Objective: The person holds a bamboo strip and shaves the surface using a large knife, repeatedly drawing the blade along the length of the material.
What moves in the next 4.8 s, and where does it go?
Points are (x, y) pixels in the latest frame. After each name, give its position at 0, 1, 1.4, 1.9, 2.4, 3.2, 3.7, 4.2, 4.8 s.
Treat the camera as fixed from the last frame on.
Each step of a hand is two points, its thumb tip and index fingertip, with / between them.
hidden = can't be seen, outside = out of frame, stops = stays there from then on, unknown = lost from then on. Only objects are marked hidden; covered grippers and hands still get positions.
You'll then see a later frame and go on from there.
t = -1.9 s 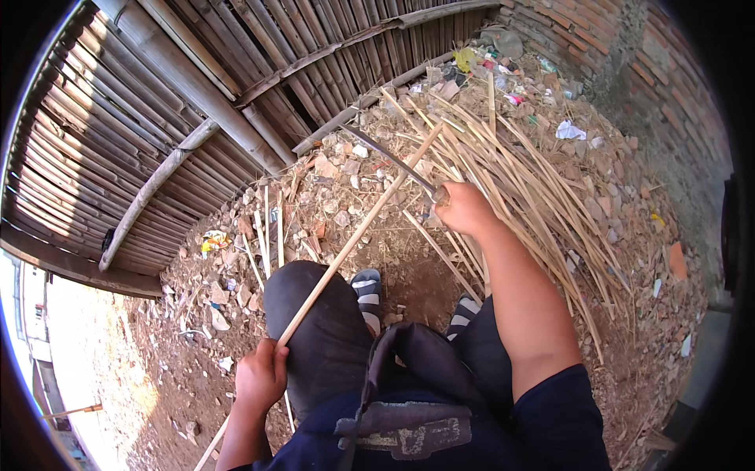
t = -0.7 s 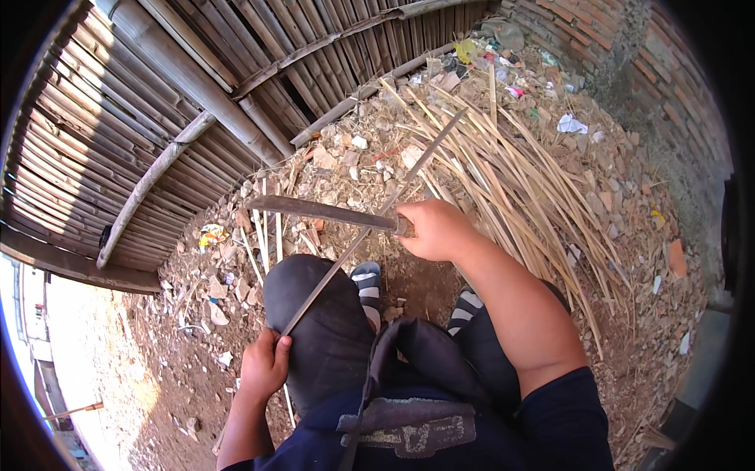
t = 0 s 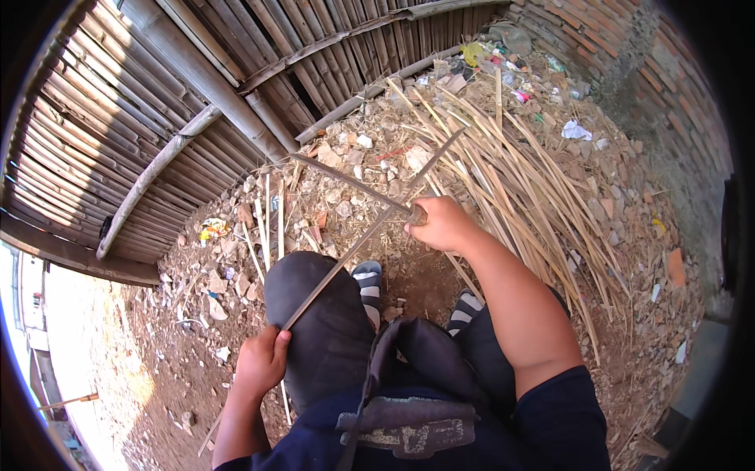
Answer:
large knife: (357, 185) (325, 225) (334, 218) (330, 220) (322, 242) (328, 230) (328, 243) (335, 228) (335, 240)
right hand: (408, 234)/(409, 216) (398, 248)/(401, 233) (401, 241)/(403, 225) (399, 243)/(402, 230) (399, 249)/(397, 236) (398, 245)/(402, 229) (397, 254)/(397, 235) (401, 252)/(405, 239) (400, 259)/(403, 236)

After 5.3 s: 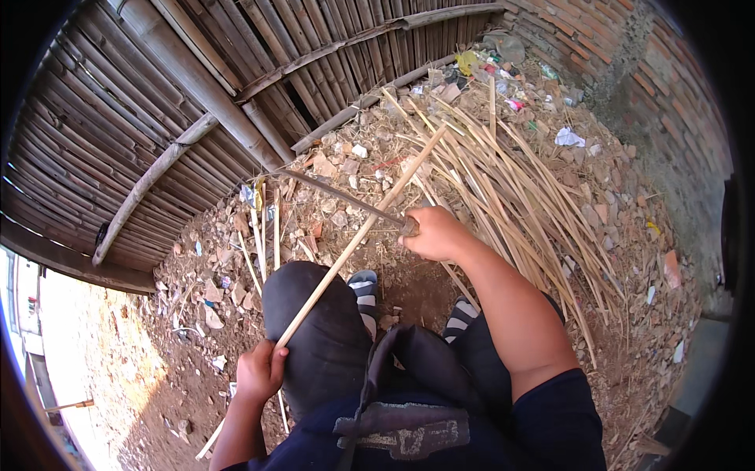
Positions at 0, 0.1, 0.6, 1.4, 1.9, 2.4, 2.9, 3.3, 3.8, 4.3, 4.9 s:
large knife: (354, 201) (360, 193) (346, 201) (350, 205) (332, 229) (327, 257) (332, 234) (327, 231) (344, 217) (363, 200) (347, 214)
left hand: (283, 350)/(271, 358) (283, 348)/(271, 356) (283, 348)/(269, 358) (284, 347)/(271, 357) (284, 347)/(270, 357) (283, 343)/(272, 356) (280, 342)/(269, 354) (281, 346)/(267, 355) (266, 352)/(256, 364) (260, 354)/(255, 349) (277, 349)/(268, 356)
right hand: (403, 245)/(408, 228) (406, 239)/(410, 224) (408, 240)/(412, 228) (408, 248)/(414, 232) (405, 242)/(407, 228) (399, 258)/(400, 243) (402, 237)/(408, 223) (398, 241)/(405, 231) (411, 233)/(419, 219) (421, 234)/(428, 220) (407, 243)/(413, 228)

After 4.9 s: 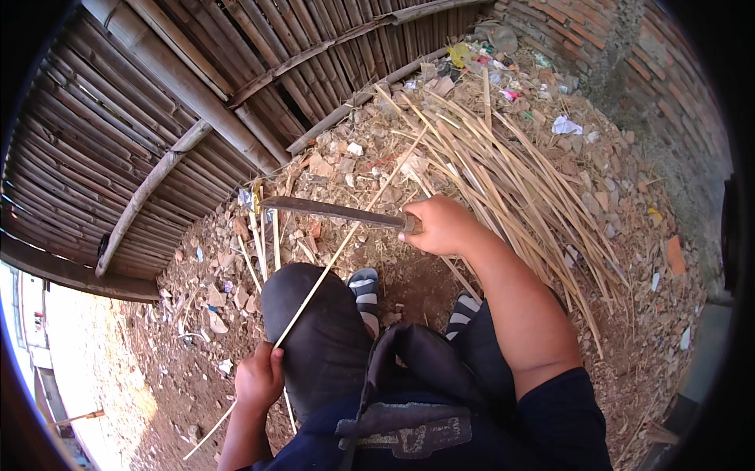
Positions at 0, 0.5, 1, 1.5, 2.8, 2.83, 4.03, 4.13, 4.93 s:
large knife: (344, 212) (350, 213) (344, 211) (324, 226) (378, 166) (391, 159) (374, 178) (375, 172) (331, 219)
left hand: (280, 350)/(271, 358) (282, 344)/(274, 350) (282, 342)/(272, 350) (283, 342)/(273, 348) (279, 334)/(270, 343) (278, 334)/(269, 342) (275, 335)/(276, 358) (275, 334)/(275, 358) (282, 342)/(275, 354)
right hand: (406, 239)/(411, 224) (414, 248)/(419, 232) (399, 244)/(407, 232) (395, 245)/(399, 229) (410, 228)/(414, 216) (414, 221)/(420, 211) (407, 231)/(410, 219) (408, 224)/(414, 212) (397, 253)/(397, 240)

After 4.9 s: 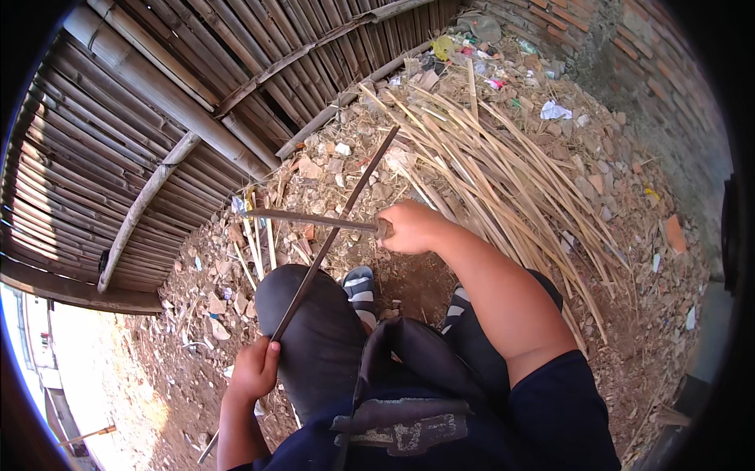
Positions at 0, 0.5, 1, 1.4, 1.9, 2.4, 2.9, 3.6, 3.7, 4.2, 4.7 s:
large knife: (319, 219) (343, 198) (344, 189) (350, 177) (325, 203) (330, 193) (334, 230) (310, 230) (348, 184) (312, 216) (332, 189)
right hand: (386, 248)/(386, 236) (409, 231)/(411, 218) (405, 227)/(411, 212) (408, 216)/(412, 203) (401, 221)/(407, 208) (403, 223)/(401, 209) (408, 239)/(403, 225) (386, 239)/(385, 225) (396, 231)/(396, 218) (378, 241)/(378, 229) (386, 233)/(387, 222)

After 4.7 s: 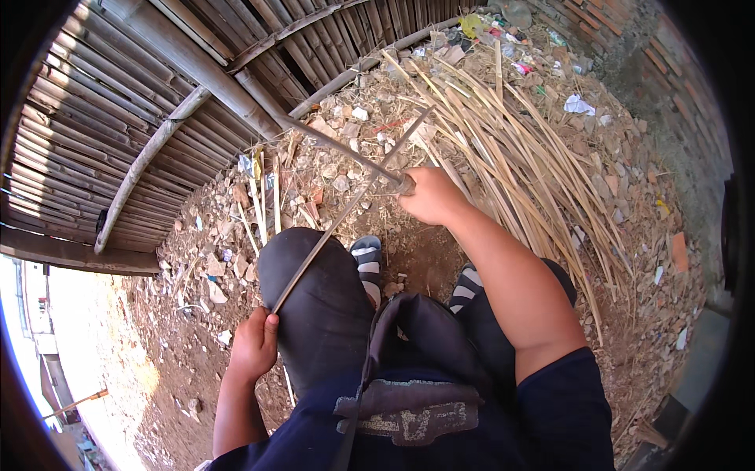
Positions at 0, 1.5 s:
large knife: (348, 152) (472, 81)
long thin bamboo strip: (321, 241) (252, 284)
left hand: (275, 315)/(267, 325) (249, 307)/(244, 305)
right hand: (402, 204)/(404, 192) (474, 146)/(482, 147)

